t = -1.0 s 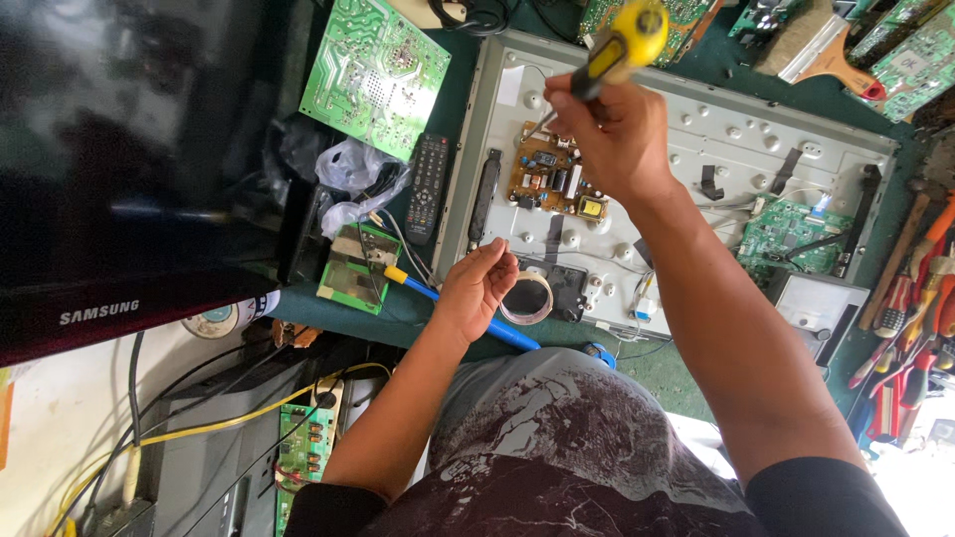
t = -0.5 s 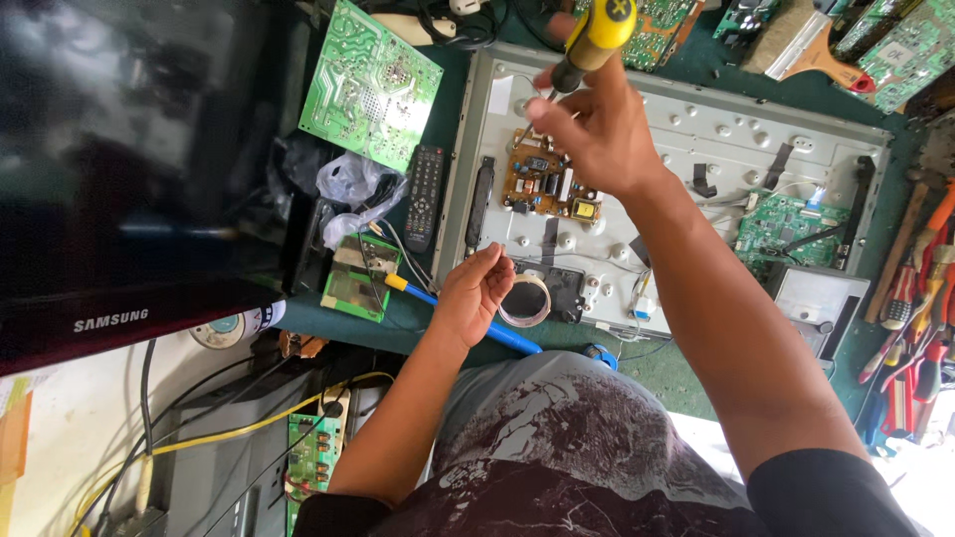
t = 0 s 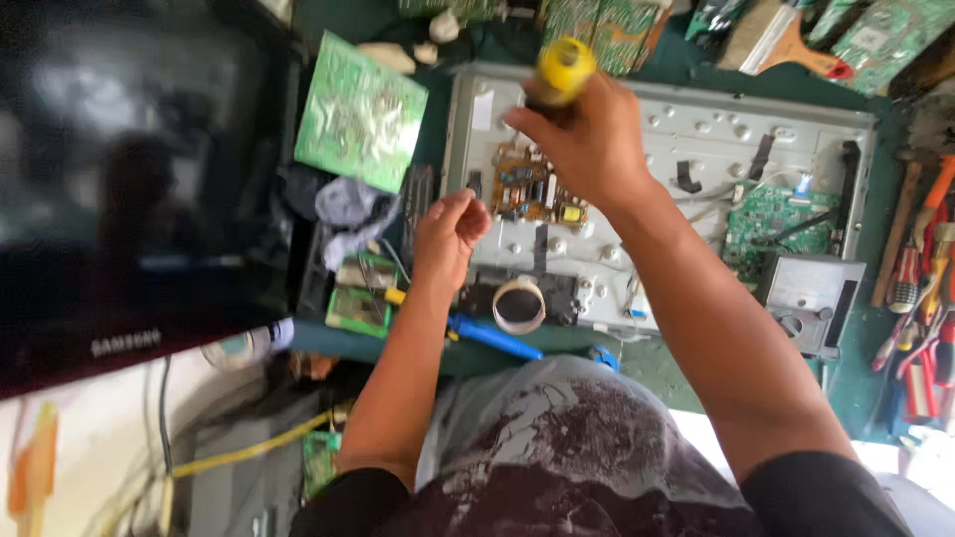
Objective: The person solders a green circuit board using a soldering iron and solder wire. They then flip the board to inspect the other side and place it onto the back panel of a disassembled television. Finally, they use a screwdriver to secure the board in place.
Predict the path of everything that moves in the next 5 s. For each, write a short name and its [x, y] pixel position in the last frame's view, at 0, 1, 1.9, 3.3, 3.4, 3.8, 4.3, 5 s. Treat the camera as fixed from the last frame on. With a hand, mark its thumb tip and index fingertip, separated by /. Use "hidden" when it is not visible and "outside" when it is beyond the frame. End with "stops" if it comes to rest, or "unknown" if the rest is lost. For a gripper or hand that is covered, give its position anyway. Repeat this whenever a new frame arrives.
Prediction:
yellow and black screwdriver: [543, 95] [810, 385] [793, 379] [789, 377] [790, 377] [790, 371] stops
thin wire with small plug: [495, 99] [517, 106] stops
left hand: [468, 199]/[473, 202] [519, 135]/[517, 131] [524, 140]/[510, 131] [527, 139]/[513, 136] stops
right hand: [521, 119]/[540, 99] [793, 408]/[813, 392] [776, 405]/[799, 381] [772, 397]/[793, 374] stops

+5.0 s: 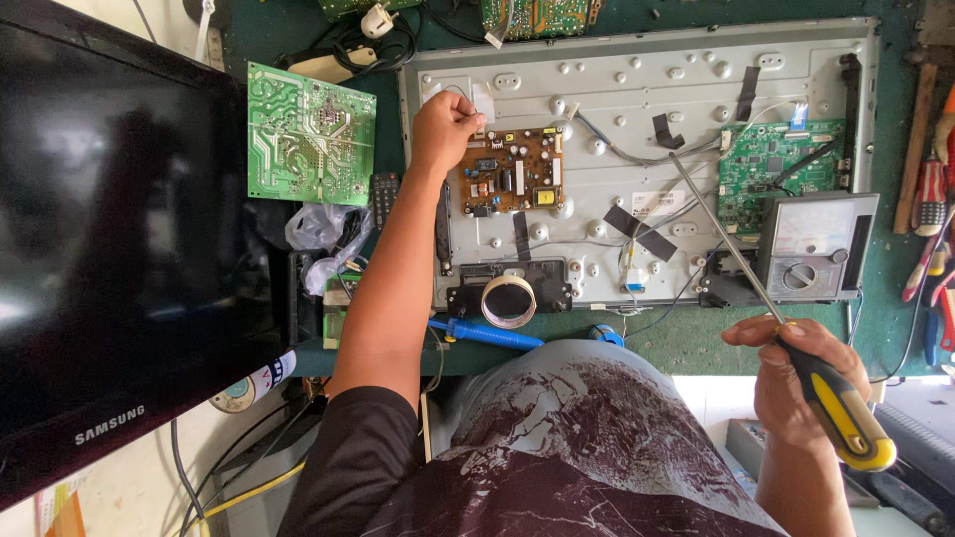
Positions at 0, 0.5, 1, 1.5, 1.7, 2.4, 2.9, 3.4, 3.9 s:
yellow and black screwdriver: [786, 333] [785, 329] [789, 332] [736, 306] [698, 281] [679, 314] [689, 338] [672, 223] [660, 148]
grey cable with white connector: [616, 151] [616, 151] [616, 151] [616, 151] [616, 151] [616, 151] [647, 122] [618, 149] [611, 158]
left hand: [483, 117]/[472, 116] [484, 119]/[472, 118] [485, 125]/[470, 127] [479, 140]/[476, 131] [477, 138]/[473, 131] [576, 163]/[581, 155] [615, 105]/[608, 111] [574, 142]/[578, 127] [571, 147]/[564, 132]
right hand: [773, 360]/[791, 335] [770, 356]/[789, 333] [770, 358]/[791, 333] [759, 338]/[712, 309] [693, 292]/[678, 280] [671, 342]/[660, 334] [683, 355]/[667, 348] [663, 238]/[649, 226] [583, 154]/[582, 145]

